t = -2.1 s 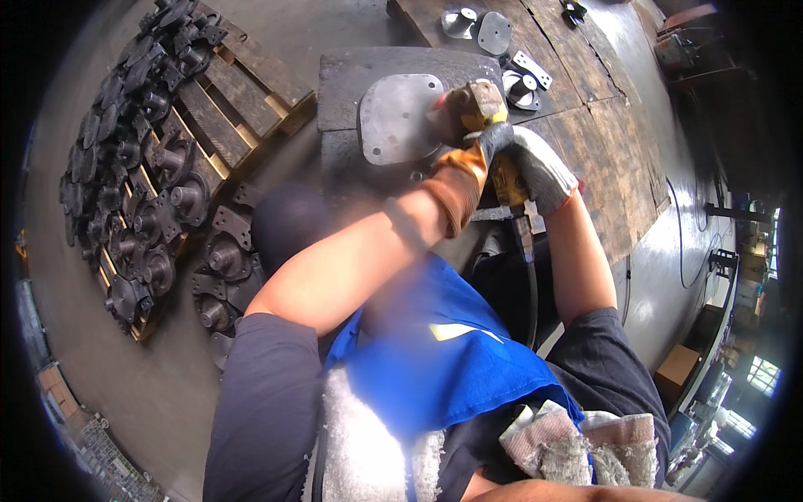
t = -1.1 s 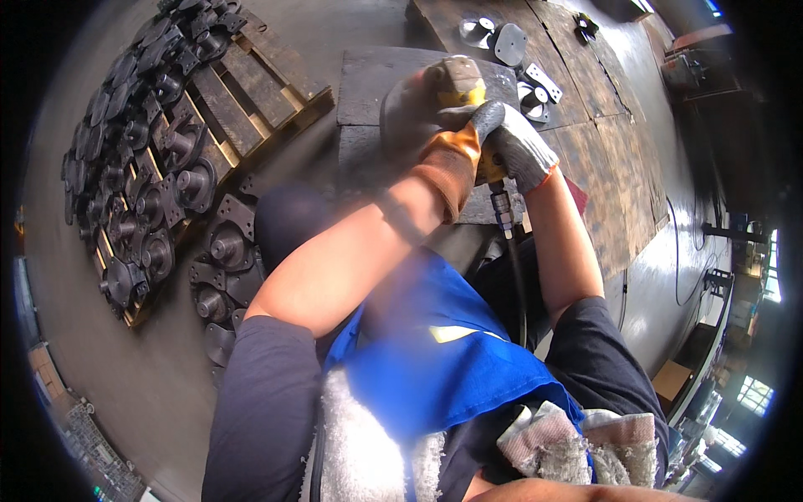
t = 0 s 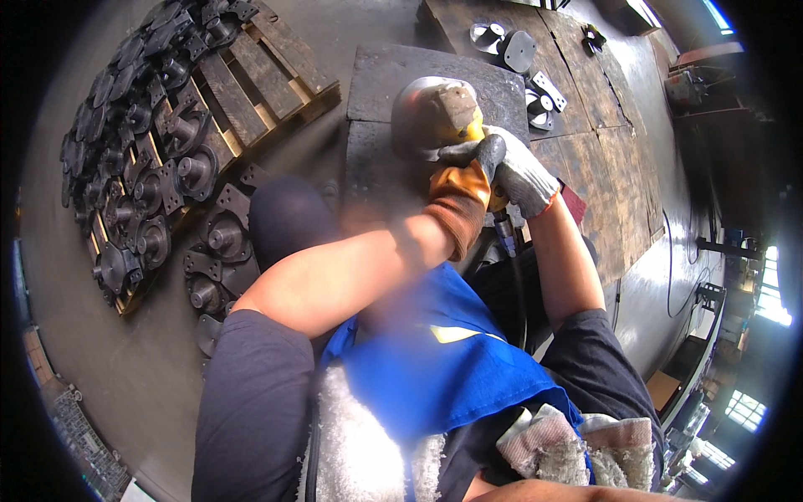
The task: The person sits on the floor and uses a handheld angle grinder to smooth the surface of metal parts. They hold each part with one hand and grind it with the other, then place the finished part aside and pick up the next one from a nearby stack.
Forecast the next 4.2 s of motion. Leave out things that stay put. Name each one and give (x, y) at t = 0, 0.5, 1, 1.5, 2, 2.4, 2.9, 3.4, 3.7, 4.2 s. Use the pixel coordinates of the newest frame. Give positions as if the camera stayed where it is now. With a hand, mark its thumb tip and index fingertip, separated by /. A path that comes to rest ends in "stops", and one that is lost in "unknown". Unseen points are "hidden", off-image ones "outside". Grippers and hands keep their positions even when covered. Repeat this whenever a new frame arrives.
yellow angle grinder: (472, 134) (475, 147) (492, 182) (484, 171) (457, 147) (463, 145) (480, 205) (459, 186) (457, 187) (493, 200)
left hand: (498, 152)/(482, 151) (501, 172)/(491, 167) (497, 209)/(500, 188) (505, 205)/(495, 194) (491, 163)/(481, 159) (487, 160)/(481, 167) (511, 232)/(505, 221) (486, 186)/(490, 194) (471, 214)/(476, 201) (500, 228)/(510, 219)
right hand: (463, 156)/(451, 143) (467, 176)/(455, 157) (481, 199)/(470, 186) (475, 191)/(465, 183) (455, 171)/(443, 162) (459, 169)/(446, 162) (465, 221)/(456, 208) (452, 199)/(437, 189) (448, 214)/(440, 199) (478, 214)/(468, 201)

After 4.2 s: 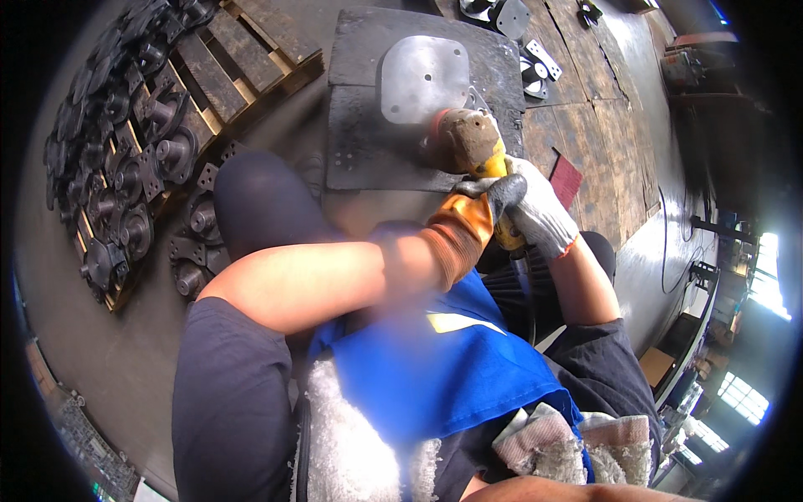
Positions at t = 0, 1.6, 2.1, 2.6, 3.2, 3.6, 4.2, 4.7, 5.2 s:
yellow angle grinder: (491, 166) (508, 162) (516, 157) (512, 141) (493, 157) (502, 153) (502, 162) (476, 140) (479, 130)
left hand: (498, 196)/(510, 187) (499, 201)/(516, 171) (546, 175)/(531, 175) (539, 155)/(520, 159) (524, 177)/(510, 182) (519, 179)/(511, 180) (517, 187)/(516, 191) (477, 183)/(478, 165) (478, 169)/(474, 167)
right hand: (475, 179)/(464, 166) (495, 190)/(486, 178) (496, 182)/(486, 167) (498, 165)/(491, 153) (483, 173)/(474, 160) (484, 179)/(480, 165) (489, 193)/(485, 177) (470, 170)/(467, 159) (472, 162)/(465, 147)

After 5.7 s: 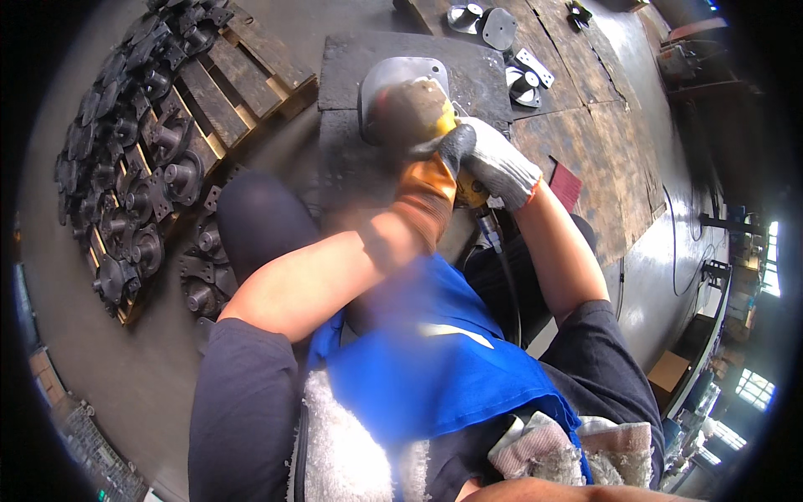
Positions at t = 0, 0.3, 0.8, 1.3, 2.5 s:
yellow angle grinder: (444, 127) (442, 136) (477, 91) (470, 91) (437, 157)
left hand: (478, 179)/(471, 155) (450, 188)/(453, 164) (466, 122)/(462, 112) (447, 114)/(437, 101) (458, 181)/(458, 183)
right hand: (440, 161)/(430, 148) (435, 159)/(427, 150) (458, 109)/(447, 95) (450, 113)/(446, 98) (431, 182)/(422, 174)

